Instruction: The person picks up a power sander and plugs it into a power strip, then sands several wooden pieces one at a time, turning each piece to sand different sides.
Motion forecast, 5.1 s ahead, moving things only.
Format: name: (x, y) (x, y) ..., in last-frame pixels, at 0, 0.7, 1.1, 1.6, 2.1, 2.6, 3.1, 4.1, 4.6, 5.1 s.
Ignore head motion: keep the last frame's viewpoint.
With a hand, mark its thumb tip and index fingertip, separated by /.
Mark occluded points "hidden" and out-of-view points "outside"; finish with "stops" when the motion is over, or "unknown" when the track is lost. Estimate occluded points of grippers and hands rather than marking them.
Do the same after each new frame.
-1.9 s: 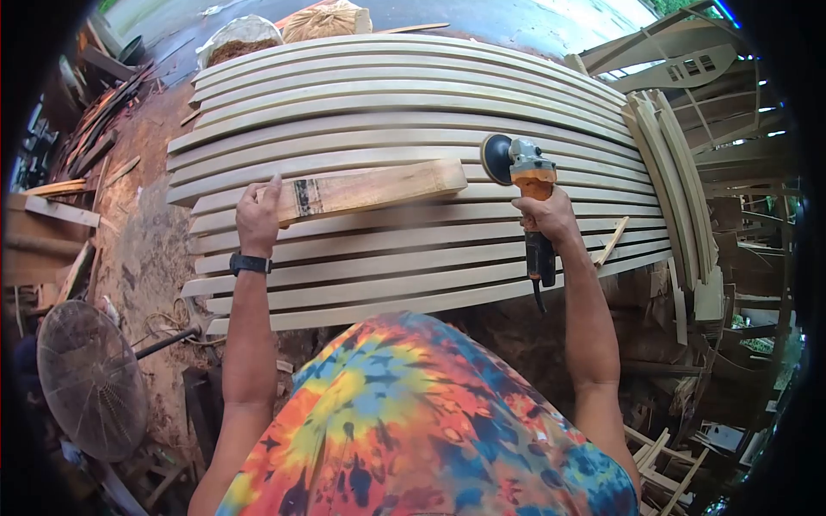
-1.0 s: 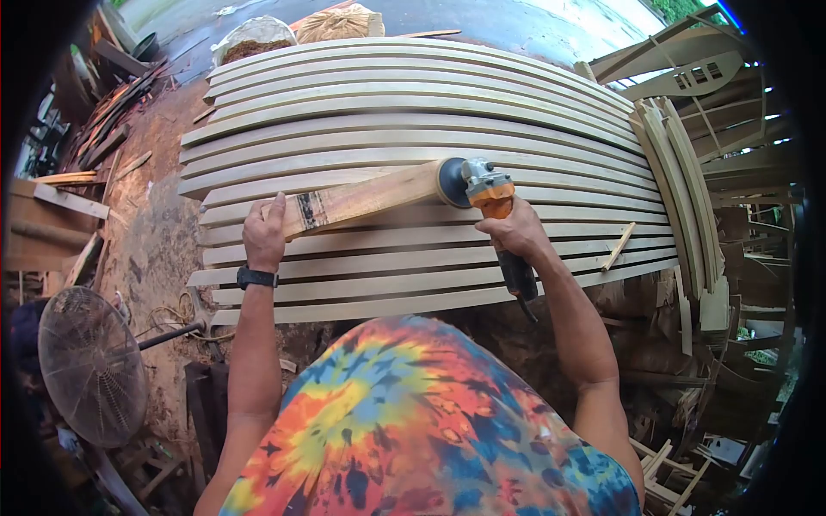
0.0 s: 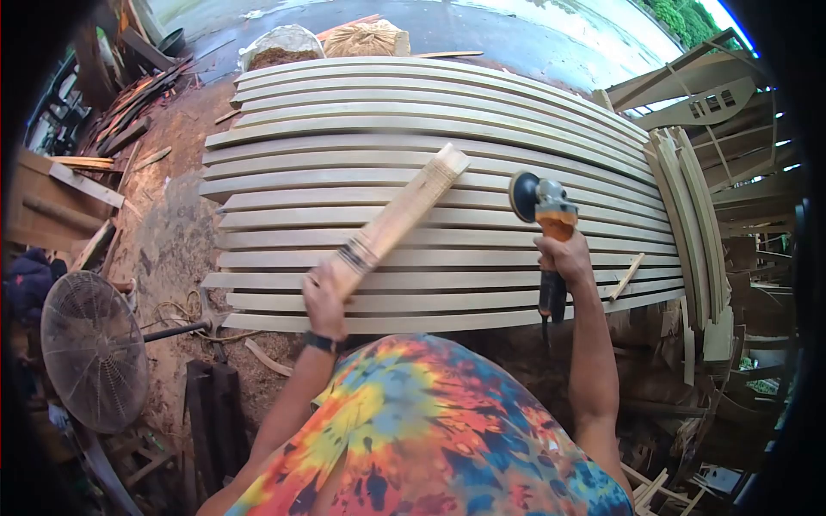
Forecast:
curved wooden block: (400, 219) (434, 218) (426, 226) (403, 227) stops
orange and black power sander: (556, 226) (590, 270) (576, 268) (545, 232) (532, 224) (529, 222) (522, 220) (529, 217) (522, 220) (513, 220)
left hand: (325, 256)/(332, 263) (358, 124)/(353, 146) (349, 185)/(347, 185) (329, 217)/(314, 218) stops
right hand: (539, 235)/(547, 233) (571, 276)/(578, 273) (559, 273)/(567, 266) (528, 245)/(535, 242) (516, 237)/(524, 234) (515, 236)/(523, 228) (510, 235)/(519, 228) (513, 231)/(521, 226) (509, 232)/(518, 224) (504, 233)/(513, 225)

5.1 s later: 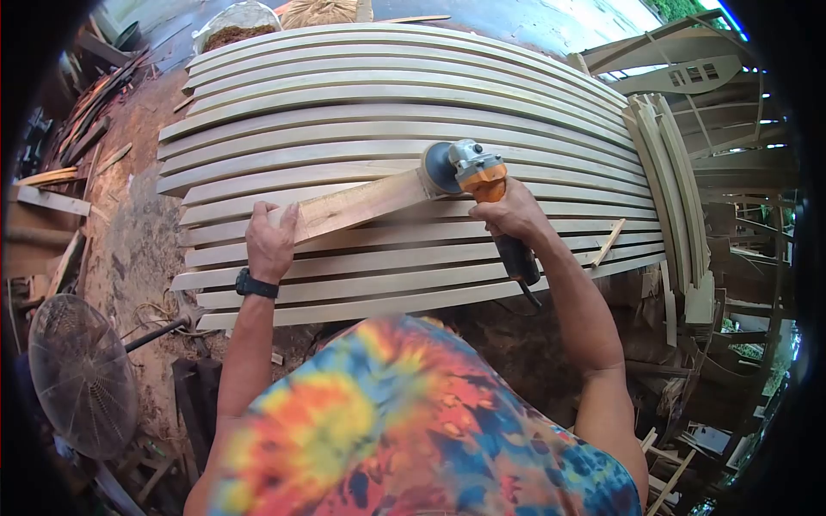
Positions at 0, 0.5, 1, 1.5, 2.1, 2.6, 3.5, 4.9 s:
curved wooden block: (368, 201) (366, 202) (369, 200) (375, 198) (369, 199) (369, 200) (423, 222) (510, 228)
orange and black power sander: (488, 191) (489, 186) (499, 190) (536, 205) (504, 195) (499, 192) (562, 238) (583, 284)
left hand: (293, 202)/(277, 206) (291, 201)/(277, 205) (293, 200)/(276, 203) (291, 193)/(274, 199) (293, 193)/(276, 199) (293, 193)/(275, 201) (361, 272)/(363, 234) (453, 261)/(492, 240)
right hand: (478, 205)/(487, 196) (477, 204)/(484, 191) (484, 204)/(493, 200) (518, 213)/(526, 214) (490, 208)/(497, 204) (487, 209)/(494, 204) (545, 239)/(550, 240) (566, 282)/(569, 284)

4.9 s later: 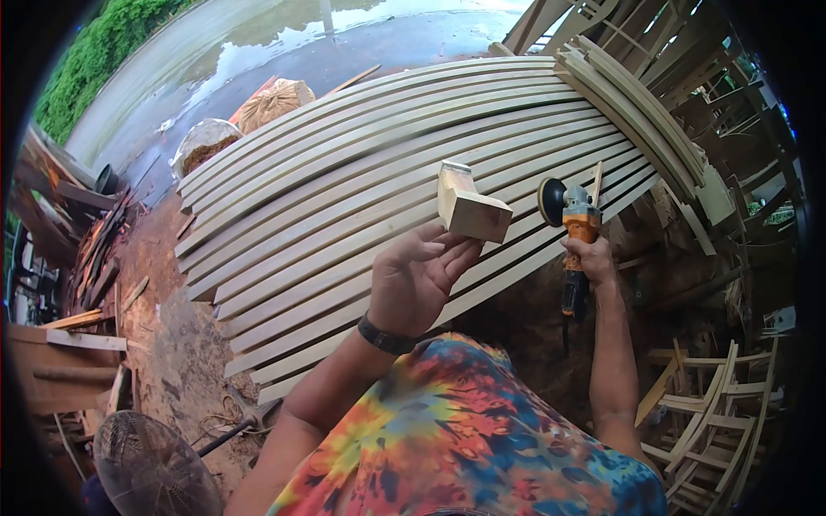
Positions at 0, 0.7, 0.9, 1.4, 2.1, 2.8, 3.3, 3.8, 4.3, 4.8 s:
curved wooden block: (465, 200) (425, 235) (387, 233) (381, 227) (381, 228) (376, 228) (360, 226) (358, 221) stops
orange and black power sander: (581, 231) (553, 223) (532, 204) (500, 180) (488, 176) (495, 170) (487, 184) (484, 187) stops
left hand: (431, 244)/(459, 218) (377, 288)/(366, 274) (321, 270)/(316, 267) (317, 239)/(307, 255) (317, 242)/(307, 255) (307, 247)/(301, 251) (293, 244)/(294, 229) (289, 231)/(293, 220) stops
right hand: (565, 236)/(569, 237) (539, 230)/(545, 231) (518, 218)/(526, 216) (490, 194)/(497, 191) (479, 193)/(486, 189) (484, 185)/(491, 182) (477, 202)/(484, 194) (475, 204)/(482, 199) stops

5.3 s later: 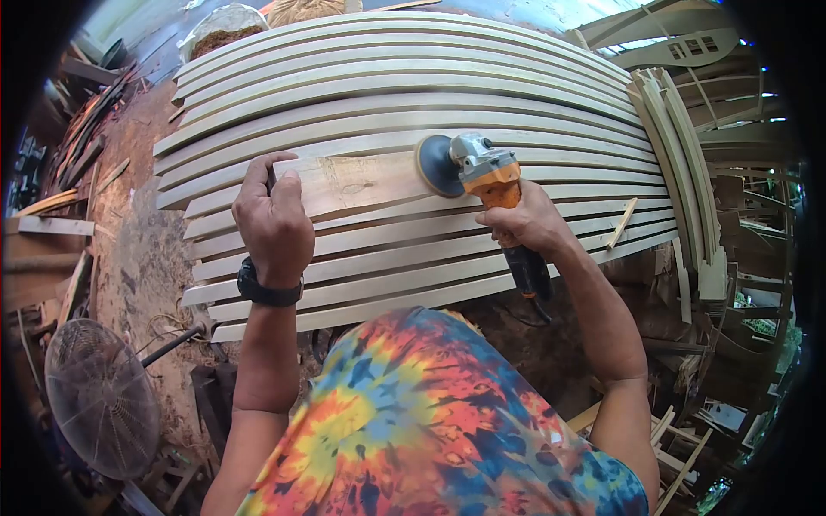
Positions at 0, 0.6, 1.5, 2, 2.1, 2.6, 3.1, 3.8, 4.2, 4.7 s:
orange and black power sander: (499, 193) (522, 188) (516, 188) (507, 189) (506, 189) (500, 192) (520, 194) (522, 182) (496, 190) (530, 185)
right hand: (484, 213)/(490, 200) (507, 206)/(516, 201) (502, 207)/(510, 202) (492, 209)/(499, 198) (492, 208)/(499, 198) (485, 216)/(491, 201) (506, 211)/(512, 201) (507, 200)/(511, 190) (481, 212)/(485, 194) (516, 201)/(521, 195)

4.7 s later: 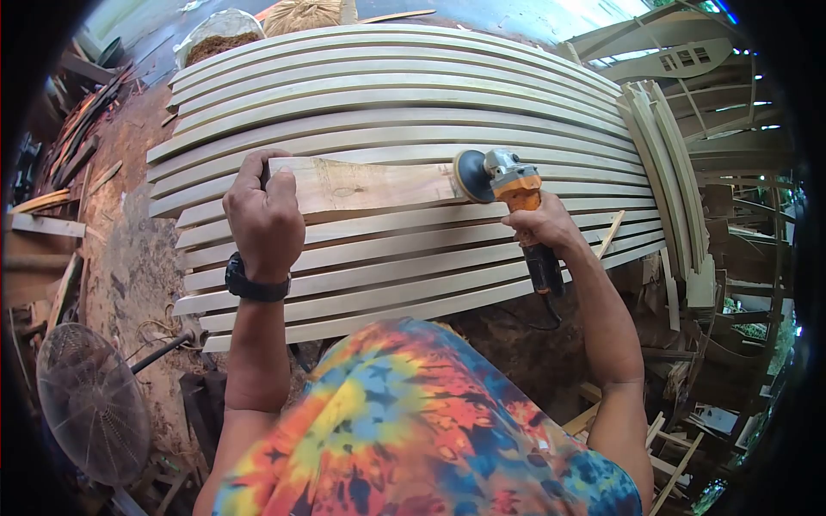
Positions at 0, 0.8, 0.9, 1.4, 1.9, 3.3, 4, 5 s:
orange and black power sander: (521, 200) (491, 194) (484, 199) (515, 201) (521, 199) (477, 204) (529, 205) (488, 205)
right hand: (507, 216)/(513, 209) (476, 215)/(481, 202) (469, 222)/(474, 207) (500, 219)/(505, 209) (507, 214)/(512, 209) (462, 228)/(464, 209) (514, 223)/(519, 213) (473, 229)/(474, 210)

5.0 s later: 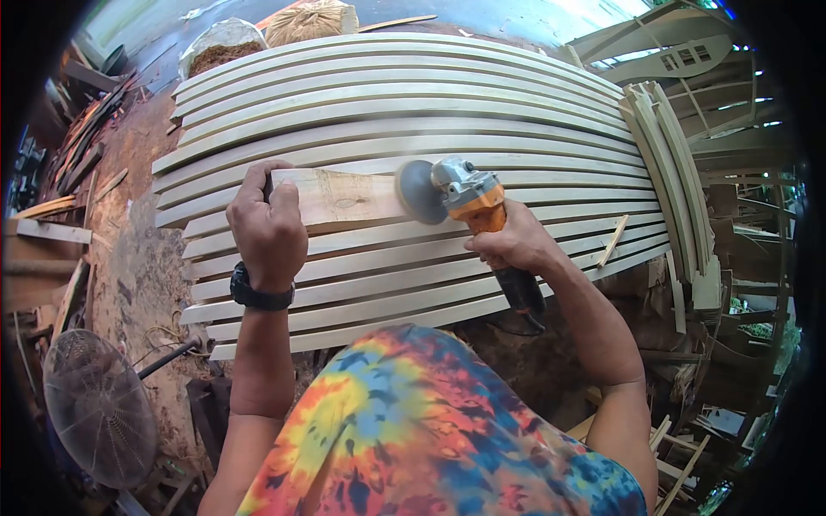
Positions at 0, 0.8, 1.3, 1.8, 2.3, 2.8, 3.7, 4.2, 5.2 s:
orange and black power sander: (485, 217) (526, 213) (510, 212) (505, 212) (489, 215) (515, 220) (517, 201) (509, 201) (494, 202)
right hand: (471, 240)/(472, 221) (511, 228)/(517, 220) (497, 230)/(503, 218) (492, 230)/(496, 219) (474, 237)/(478, 219) (499, 236)/(505, 226) (501, 217)/(508, 212) (495, 219)/(502, 211) (480, 224)/(485, 210)

